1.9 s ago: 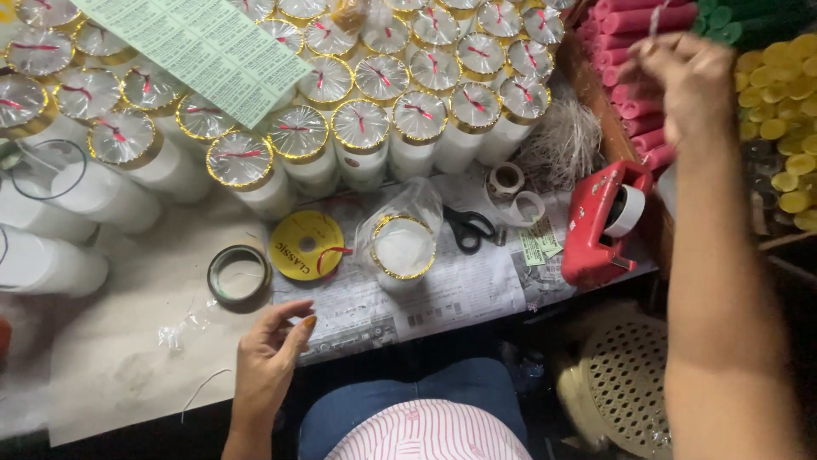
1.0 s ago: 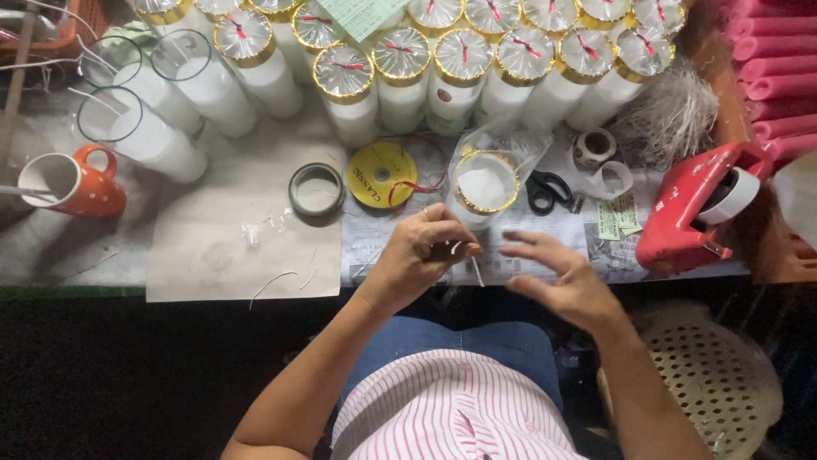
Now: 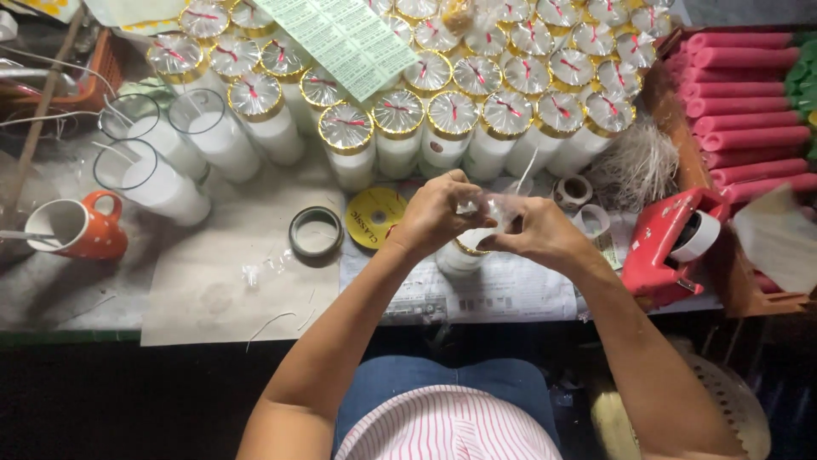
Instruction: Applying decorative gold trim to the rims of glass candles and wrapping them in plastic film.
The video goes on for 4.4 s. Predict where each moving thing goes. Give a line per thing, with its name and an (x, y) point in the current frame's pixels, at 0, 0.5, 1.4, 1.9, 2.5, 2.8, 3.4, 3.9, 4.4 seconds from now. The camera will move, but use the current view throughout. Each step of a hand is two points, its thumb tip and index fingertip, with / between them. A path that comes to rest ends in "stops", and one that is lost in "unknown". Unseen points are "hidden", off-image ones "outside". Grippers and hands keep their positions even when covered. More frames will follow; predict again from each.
gold-rimmed glass candle in plastic film: (470, 245) (468, 247) (478, 243) (479, 242) (481, 242) (483, 241) (482, 243) (562, 261) (545, 328)
white tying string: (525, 175) (491, 170) (502, 216) (524, 209) (510, 182) (455, 176) (503, 227) hidden hidden
left hand: (490, 222)/(486, 214) (506, 214)/(514, 211) (494, 221)/(493, 224) (493, 221)/(493, 224) (497, 218)/(491, 224) (496, 217)/(488, 223) (495, 213)/(488, 221) (587, 241)/(582, 255) (574, 300)/(576, 294)
right hand: (479, 245)/(483, 214) (484, 228)/(490, 235) (503, 219)/(499, 215) (536, 209)/(529, 215) (517, 189)/(512, 188) (506, 213)/(493, 202) (517, 238)/(506, 245) (477, 302)/(490, 316) (557, 259)/(540, 267)

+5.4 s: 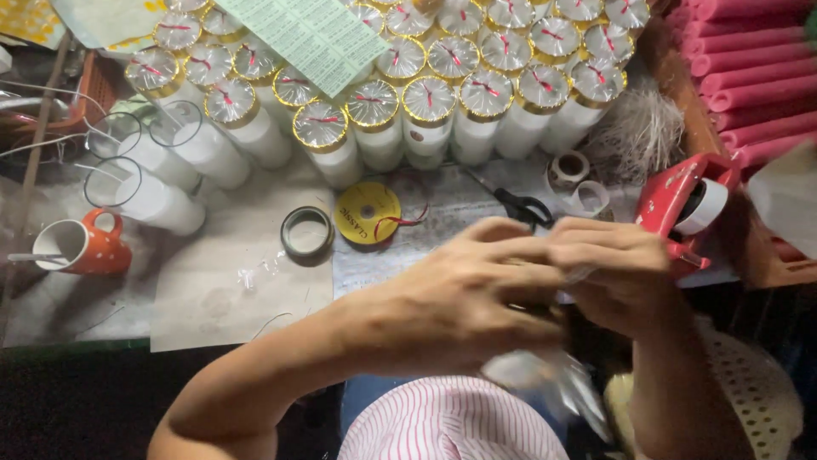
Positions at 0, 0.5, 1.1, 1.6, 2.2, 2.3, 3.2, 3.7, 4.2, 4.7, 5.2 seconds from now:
gold-rimmed glass candle in plastic film: (530, 358) (455, 256) (462, 240) (448, 227) (471, 222) (472, 221) (469, 224) (458, 235) (464, 234) (466, 232) (471, 231)
white tying string: hidden (452, 207) (461, 204) (466, 250) (487, 205) (486, 200) (480, 218) (472, 217) (471, 225) (472, 227) (474, 233)
left hand: (551, 331)/(563, 345) (465, 223)/(462, 231) (457, 217)/(467, 221) (434, 201)/(434, 213) (462, 201)/(466, 209) (461, 200)/(466, 209) (469, 209)/(457, 209) (465, 204)/(457, 206) (467, 202)/(464, 207) (458, 202)/(461, 200) (457, 194)/(466, 194)
right hand: (557, 280)/(563, 281) (476, 209)/(464, 215) (494, 190)/(489, 208) (484, 266)/(473, 284) (496, 197)/(491, 199) (494, 190)/(490, 196) (492, 223)/(481, 238) (481, 225)/(473, 237) (480, 228)/(471, 241) (481, 232)/(472, 240) (483, 246)/(474, 257)

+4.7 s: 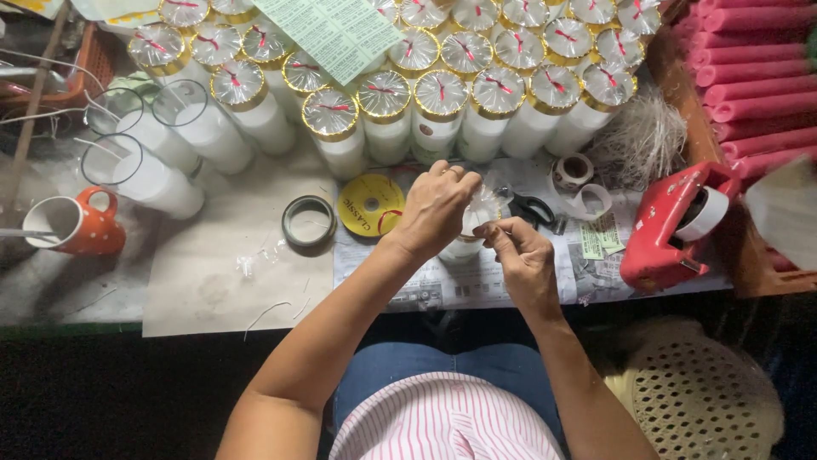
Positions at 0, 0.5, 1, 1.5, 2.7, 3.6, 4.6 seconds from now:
white tying string: (480, 222) (482, 228) (451, 216) (432, 211) (448, 193) (441, 195) (449, 193)
left hand: (465, 197)/(469, 195) (465, 189)/(474, 189) (448, 200)/(441, 201) (437, 208)/(436, 212) (435, 207)/(439, 202) (434, 201)/(438, 202) (435, 211)/(440, 215)
right hand: (490, 227)/(481, 235) (492, 241)/(483, 251) (454, 240)/(454, 251) (424, 208)/(437, 208) (446, 172)/(445, 172) (438, 189)/(435, 188) (459, 165)/(457, 164)

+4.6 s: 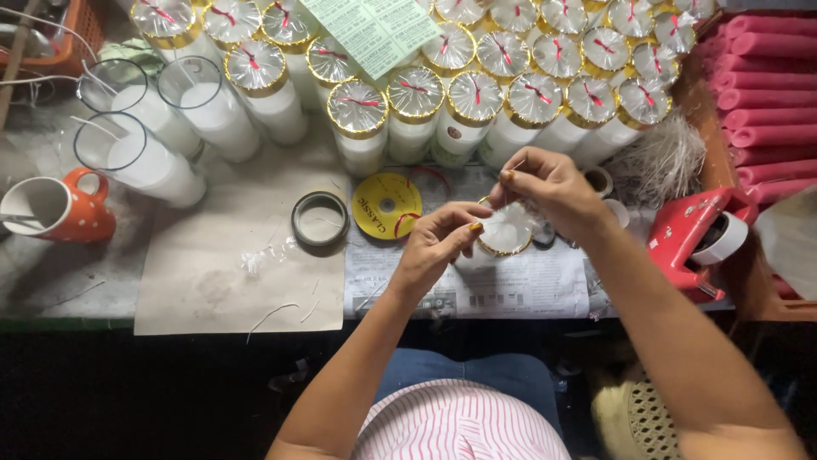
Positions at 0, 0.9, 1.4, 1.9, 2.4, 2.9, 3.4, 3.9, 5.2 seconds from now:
white tying string: (492, 207) (500, 205) (509, 182) (504, 203) (502, 208) hidden hidden hidden hidden
black scissors: (543, 235) (540, 224) (538, 254) (556, 328) (523, 262) (595, 251) (529, 251) (537, 251) (537, 251)
piece of red ribbon: (406, 221) (406, 221) (406, 221) (406, 221) (406, 221) (406, 221) (408, 216) (415, 238) (519, 229)
left hand: (478, 226)/(482, 231) (481, 231)/(483, 235) (503, 188)/(501, 190) (491, 205)/(495, 208) (495, 213)/(494, 216) (429, 262)/(423, 272) (391, 225)/(389, 217) (410, 254)/(411, 246) (502, 226)/(499, 210)
right hand: (504, 178)/(500, 176) (545, 228)/(549, 221) (537, 256)/(538, 234) (600, 369)/(533, 324) (547, 280)/(514, 273) (594, 290)/(587, 252) (527, 254)/(536, 234) (407, 240)/(407, 238) (536, 233)/(539, 236)

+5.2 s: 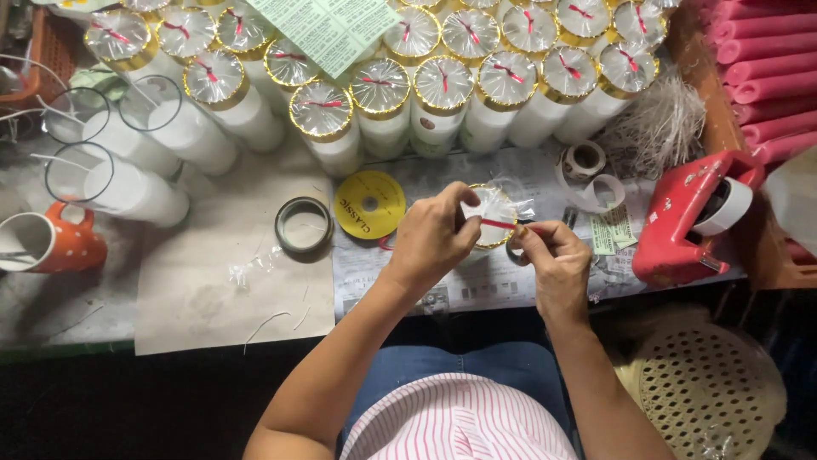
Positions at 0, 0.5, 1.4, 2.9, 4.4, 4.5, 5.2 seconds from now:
black scissors: (517, 249) (517, 249) (517, 249) (517, 249) (520, 237) (519, 237) (515, 294)
piece of red ribbon: (498, 224) (489, 197) (481, 190) (485, 192) (481, 219) (481, 219) (484, 209)
left hand: (477, 223)/(473, 206) (483, 223)/(497, 223) (481, 177)/(479, 173) (484, 209)/(481, 203) (491, 266)/(512, 171) (494, 261)/(509, 170) (467, 205)/(463, 204)
right hand: (516, 226)/(520, 229) (492, 187)/(492, 180) (485, 200)/(479, 200) (493, 203)/(491, 195) (518, 251)/(525, 226) (519, 249)/(526, 228) (534, 340)/(507, 295)

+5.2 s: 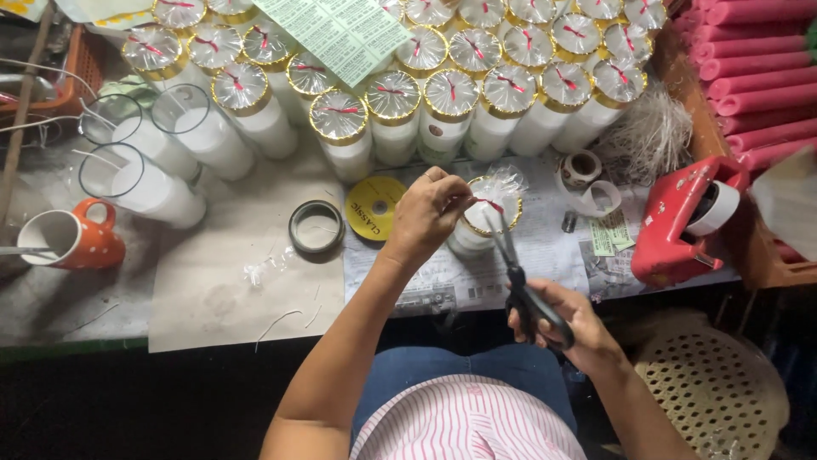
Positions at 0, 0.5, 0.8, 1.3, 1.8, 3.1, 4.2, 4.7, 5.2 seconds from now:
gold-rimmed glass candle in plastic film: (485, 217) (485, 217) (485, 217) (488, 217) (490, 219) (492, 213) (286, 140) (299, 132) (299, 132)
black scissors: (521, 286) (499, 243) (504, 245) (586, 260) (546, 209) (526, 246) (519, 232) stops
piece of red ribbon: (490, 204) (490, 203) (496, 204) (496, 204) (496, 204) (495, 203) (276, 128) (288, 117) (288, 117)
left hand: (474, 200)/(470, 200) (468, 199)/(461, 202) (457, 198)/(453, 200) (516, 206)/(516, 178) (509, 182)/(510, 175) (520, 255)/(478, 167) (309, 138)/(240, 112) (274, 188)/(231, 172) (248, 133)/(174, 134)
right hand: (541, 325)/(513, 286) (514, 262)/(495, 251) (511, 267)/(501, 248) (589, 304)/(588, 253) (572, 244)/(556, 192) (523, 265)/(526, 229) (545, 309)/(544, 280) (538, 303)/(535, 273) (540, 307)/(539, 284)

